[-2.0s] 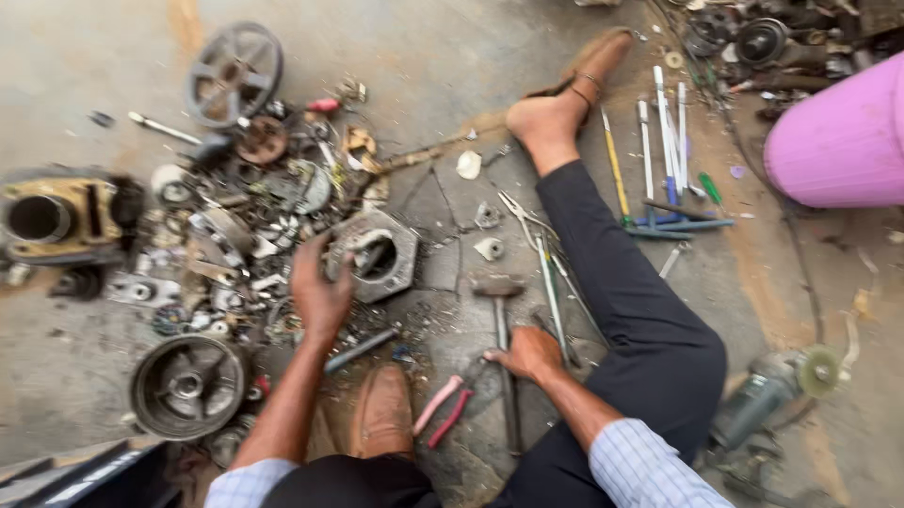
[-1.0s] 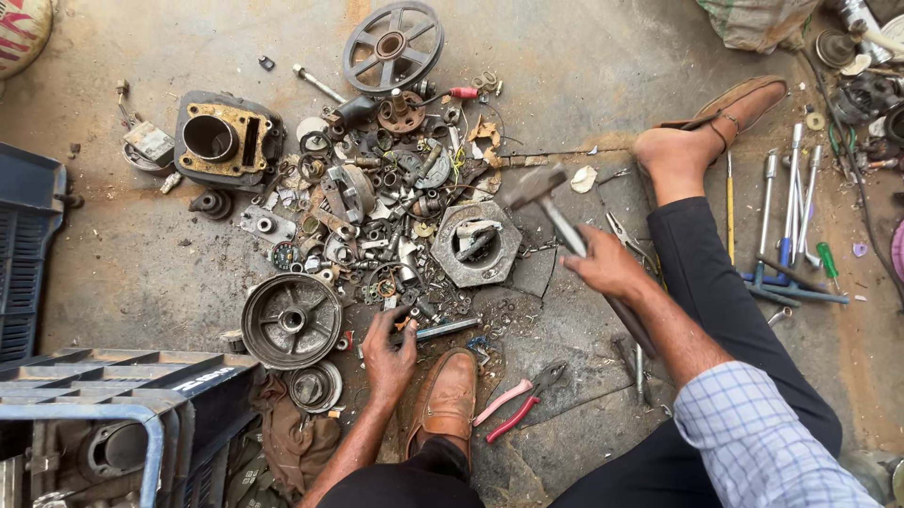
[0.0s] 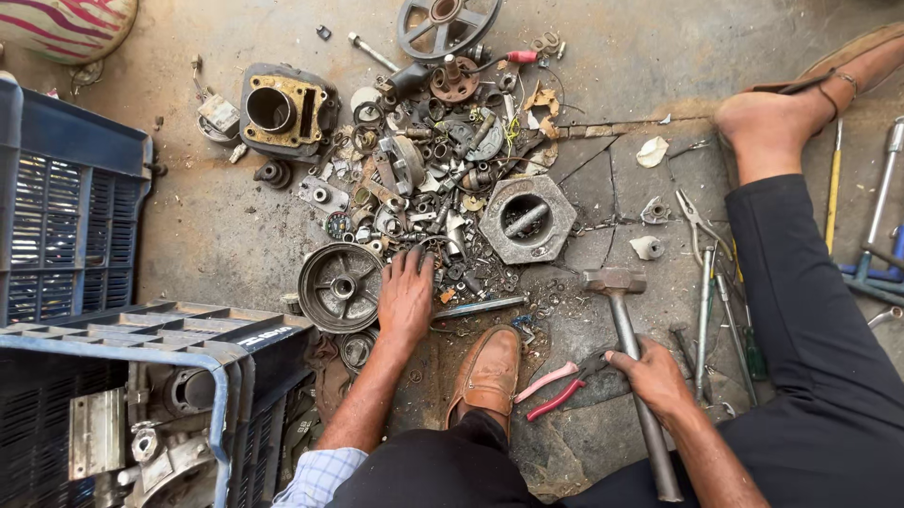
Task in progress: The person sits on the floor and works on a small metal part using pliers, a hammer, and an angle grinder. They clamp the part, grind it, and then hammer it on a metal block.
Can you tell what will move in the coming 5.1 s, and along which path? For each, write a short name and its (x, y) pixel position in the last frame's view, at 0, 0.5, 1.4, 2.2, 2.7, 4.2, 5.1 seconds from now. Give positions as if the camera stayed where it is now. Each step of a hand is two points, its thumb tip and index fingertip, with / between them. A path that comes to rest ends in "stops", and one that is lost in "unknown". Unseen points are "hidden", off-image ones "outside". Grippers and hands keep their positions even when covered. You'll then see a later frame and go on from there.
small curved silver metal part: hidden hidden (508, 275) (534, 295) (552, 318) (523, 309) (536, 319)
left hand: (416, 281)/(422, 254) (422, 280)/(421, 264) (496, 295)/(502, 261) (534, 328)/(531, 283) (528, 334)/(532, 304) (510, 313)/(506, 289) (509, 307)/(514, 306)
right hand: (607, 356)/(619, 353) (606, 359)/(625, 355) (627, 333)/(639, 348) (605, 323)/(610, 313) (564, 339)/(568, 307) (553, 315)/(542, 308) (569, 314)/(552, 315)

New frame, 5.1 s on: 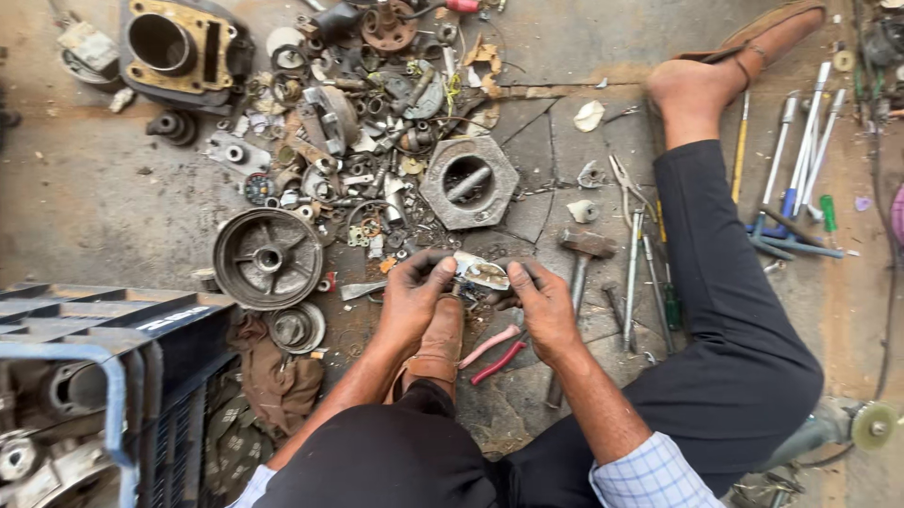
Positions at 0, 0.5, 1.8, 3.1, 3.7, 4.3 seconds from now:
small curved silver metal part: (480, 274) (479, 271) (484, 268) (473, 292) (472, 306) (391, 273)
small cone-shaped metal fragment: (582, 210) (582, 210) (582, 210) (588, 199) (602, 175) (600, 177)
left hand: (454, 262)/(458, 261) (443, 258)/(456, 266) (451, 266)/(461, 259) (465, 296)/(463, 283) (468, 306)/(463, 291) (393, 272)/(395, 253)
right hand: (515, 266)/(498, 268) (509, 277)/(499, 258) (513, 280)/(503, 260) (585, 213)/(601, 198) (606, 185)/(622, 161) (611, 248)/(605, 233)

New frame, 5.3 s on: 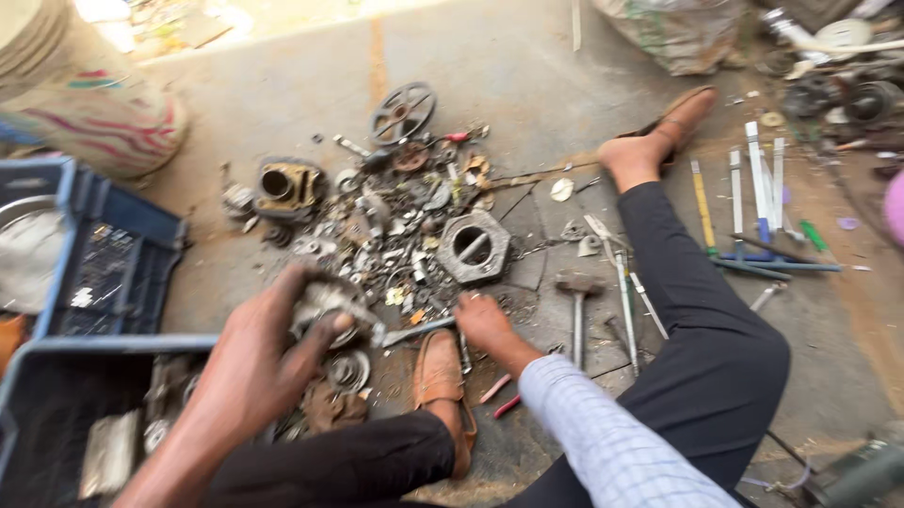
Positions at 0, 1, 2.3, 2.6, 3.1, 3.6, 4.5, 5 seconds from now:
red and pink handled pliers: (506, 392) (506, 392) (506, 392) (506, 392) (506, 392) (506, 392) (506, 392) (612, 350)
small curved silver metal part: (339, 308) (321, 334) (245, 343) (248, 331) (288, 284) (417, 230) (457, 236) (484, 231)
flat steel chisel: (420, 329) hidden hidden hidden hidden (641, 267) stops
left hand: (343, 317)/(323, 278) (329, 347)/(315, 296) (249, 351)/(251, 306) (242, 349)/(242, 299) (287, 298)/(272, 254) (419, 235)/(412, 218) (456, 235)/(450, 230) (476, 230)/(479, 221)
right hand: (467, 323)/(464, 316) (610, 325)/(627, 321) (561, 393)/(553, 383) (607, 333)/(595, 301) (811, 133)/(819, 94) (638, 194)/(634, 183) (575, 314)/(586, 301) (599, 358)/(616, 337)

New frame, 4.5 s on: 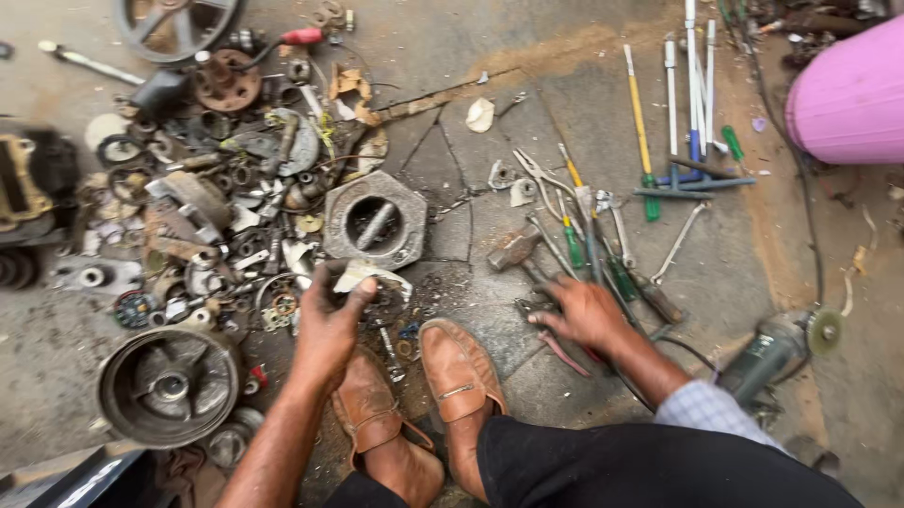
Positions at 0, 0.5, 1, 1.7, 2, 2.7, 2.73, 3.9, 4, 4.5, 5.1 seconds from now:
red and pink handled pliers: (562, 336) (574, 341) (522, 314) (488, 337) (484, 333) (490, 340) (490, 341) (461, 313) (446, 313) (431, 325) (433, 312)
small curved silver metal part: (373, 278) (416, 272) (434, 268) (439, 273) (444, 278) (460, 291) (460, 292) (464, 279) (445, 278) (409, 270) (452, 274)
left hand: (374, 283)/(359, 266) (407, 280)/(403, 250) (417, 282)/(413, 249) (426, 295)/(420, 254) (431, 293)/(427, 259) (443, 305)/(442, 276) (443, 306)/(442, 276) (461, 323)/(450, 304) (465, 328)/(447, 305) (428, 314)/(419, 295) (453, 352)/(427, 298)
right hand: (536, 321)/(543, 296) (566, 360)/(580, 331) (538, 307)/(509, 312) (488, 368)/(485, 328) (488, 362)/(485, 325) (494, 366)/(480, 324) (494, 366)/(481, 324) (470, 335)/(471, 321) (463, 336)/(460, 316) (455, 339)/(453, 300) (455, 280)/(456, 255)

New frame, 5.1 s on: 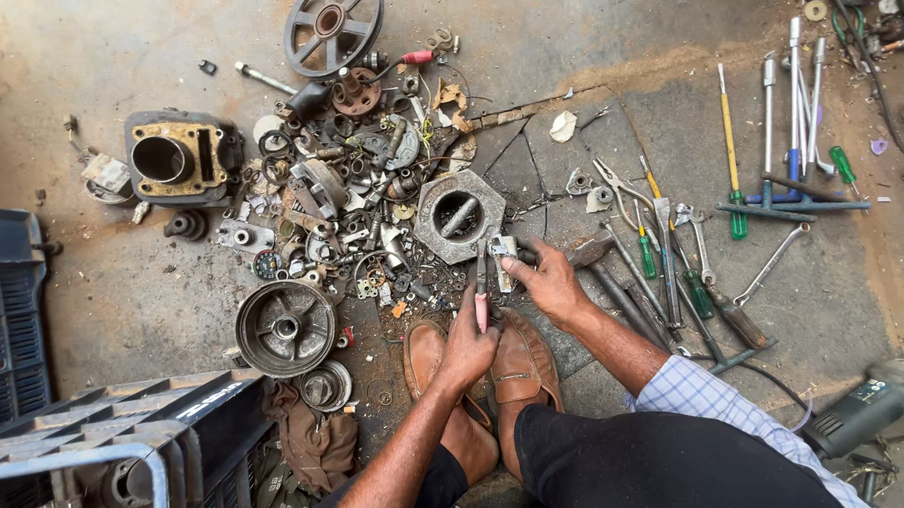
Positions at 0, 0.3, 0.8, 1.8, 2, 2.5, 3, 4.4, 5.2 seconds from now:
red and pink handled pliers: (482, 294) (486, 295) (485, 300) (476, 288) (469, 286) (459, 280) (462, 284) (481, 291) (470, 285)
small curved silver metal part: (504, 260) (512, 249) (508, 255) (497, 254) (483, 252) (463, 242) (467, 247) (506, 227) (503, 226)
left hand: (497, 331)/(478, 279) (495, 330)/(497, 307) (493, 329)/(498, 310) (491, 321)/(480, 305) (489, 306)/(478, 300) (482, 295)/(464, 287) (485, 300)/(470, 289) (488, 324)/(490, 302) (476, 326)/(470, 305)
right hand: (506, 264)/(510, 242) (517, 262)/(515, 230) (528, 255)/(513, 240) (500, 257)/(500, 241) (504, 254)/(504, 233) (528, 302)/(529, 294) (500, 275)/(504, 259) (523, 244)/(520, 221) (520, 238)/(512, 219)

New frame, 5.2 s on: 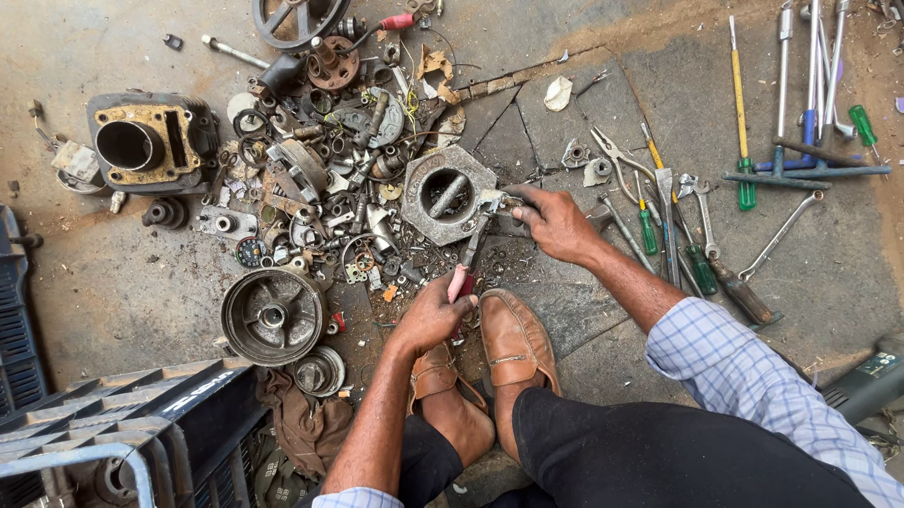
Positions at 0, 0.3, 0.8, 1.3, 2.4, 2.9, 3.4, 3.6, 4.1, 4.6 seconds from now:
red and pink handled pliers: (465, 265) (457, 269) (420, 248) (413, 258) (417, 258) (417, 254) (414, 257) stops
small curved silver metal part: (497, 202) (488, 213) (458, 199) (458, 212) stops
left hand: (472, 308)/(465, 286) (472, 304)/(456, 281) (435, 284)/(420, 272) (422, 292)/(408, 281) (428, 279)/(407, 287) (427, 278)/(408, 288) (416, 287)/(405, 278) stops
right hand: (515, 215)/(506, 194) (502, 220)/(502, 204) (514, 245)/(520, 231) (515, 269)/(520, 258) (525, 274)/(529, 262) (498, 248)/(507, 232) (475, 237)/(473, 207) stops

